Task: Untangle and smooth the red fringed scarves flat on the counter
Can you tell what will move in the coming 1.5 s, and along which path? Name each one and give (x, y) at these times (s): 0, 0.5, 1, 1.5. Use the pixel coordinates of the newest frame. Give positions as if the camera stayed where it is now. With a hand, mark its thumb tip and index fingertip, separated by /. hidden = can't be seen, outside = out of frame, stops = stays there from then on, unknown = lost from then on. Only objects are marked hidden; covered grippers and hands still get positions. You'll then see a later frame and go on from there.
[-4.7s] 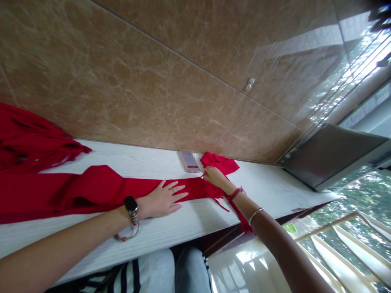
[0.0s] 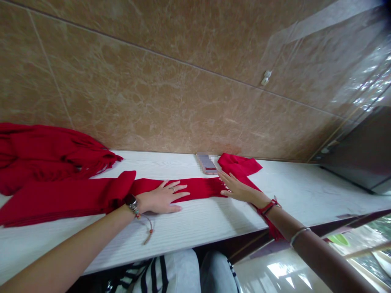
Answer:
long red fringed scarf: (131, 190) (145, 195) (145, 196) (139, 202)
left hand: (181, 210)/(190, 195) (164, 193)/(172, 184) (61, 209)/(66, 192) (5, 217)/(9, 196)
right hand: (221, 192)/(217, 173) (189, 195)/(187, 180) (194, 197)/(190, 183) (200, 199)/(196, 185)

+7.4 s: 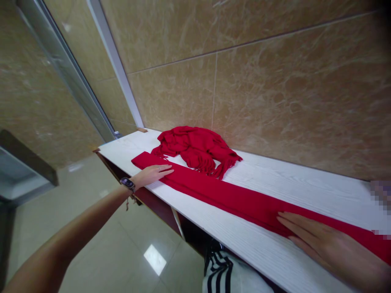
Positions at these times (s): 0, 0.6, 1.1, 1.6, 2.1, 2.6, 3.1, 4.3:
left hand: (162, 174)/(173, 171) (176, 177)/(192, 177) (175, 188)/(188, 184) (170, 179)/(174, 171) (172, 186)/(176, 177) (164, 177)/(174, 177) (164, 182)/(171, 179) (152, 173)/(161, 166)
right hand: (289, 237)/(273, 222) (259, 208)/(241, 199) (258, 217)/(241, 208) (258, 224)/(241, 211) (210, 200)/(204, 193) (196, 194)/(190, 190) (198, 194)/(190, 188) (212, 200)/(196, 192)

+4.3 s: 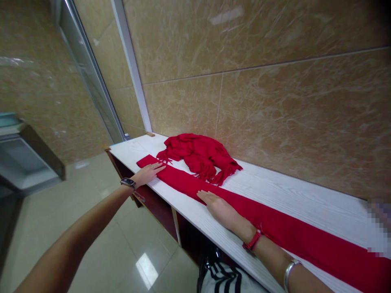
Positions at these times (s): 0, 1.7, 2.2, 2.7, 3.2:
left hand: (157, 174)/(166, 168) (155, 171)/(160, 168) (160, 167)/(161, 160) (163, 166)/(164, 159) (175, 178)/(178, 170)
right hand: (211, 204)/(196, 194) (205, 207)/(197, 196) (192, 198)/(188, 185) (184, 192)/(182, 183) (184, 192)/(183, 183)

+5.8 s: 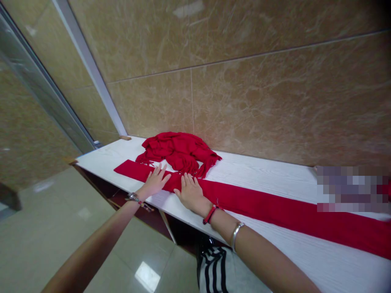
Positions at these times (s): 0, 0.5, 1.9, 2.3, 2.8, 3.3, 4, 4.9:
long red fringed scarf: (205, 190) (210, 191) (214, 188) (219, 188) (223, 189) (220, 190) (220, 190) (217, 189)
left hand: (167, 176)/(165, 166) (173, 180)/(170, 171) (236, 201)/(238, 195) (250, 205)/(254, 205) (247, 201)/(267, 206) (252, 198)/(258, 201) (245, 202)/(250, 207) (335, 240)/(339, 222)
right hand: (175, 189)/(183, 176) (253, 206)/(254, 192) (299, 220)/(284, 211) (329, 227)/(303, 215) (338, 221)/(307, 210) (336, 219)/(324, 220) (365, 237)/(351, 237) (389, 245)/(376, 245)

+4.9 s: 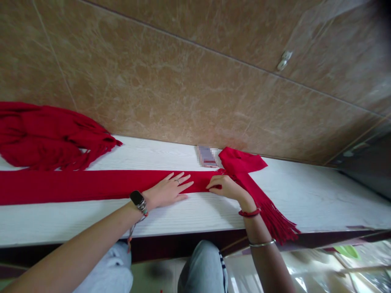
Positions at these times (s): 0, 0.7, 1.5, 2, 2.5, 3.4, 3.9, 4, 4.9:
long red fringed scarf: (86, 185) (87, 185) (82, 187) (88, 187) (90, 187) (92, 188) stops
left hand: (189, 195)/(194, 183) (183, 190)/(184, 178) (110, 185)/(116, 172) (95, 198)/(105, 190) (84, 195)/(99, 189) (86, 194)/(103, 191) (87, 197)/(98, 198) (86, 197)/(99, 198) (117, 190)/(123, 176)
right hand: (210, 188)/(206, 190) (200, 185)/(199, 174) (150, 183)/(145, 174) (123, 198)/(119, 192) (122, 196)/(120, 195) (126, 193)/(127, 196) (124, 198)/(126, 201) (122, 201)/(120, 202) (124, 196)/(129, 176)

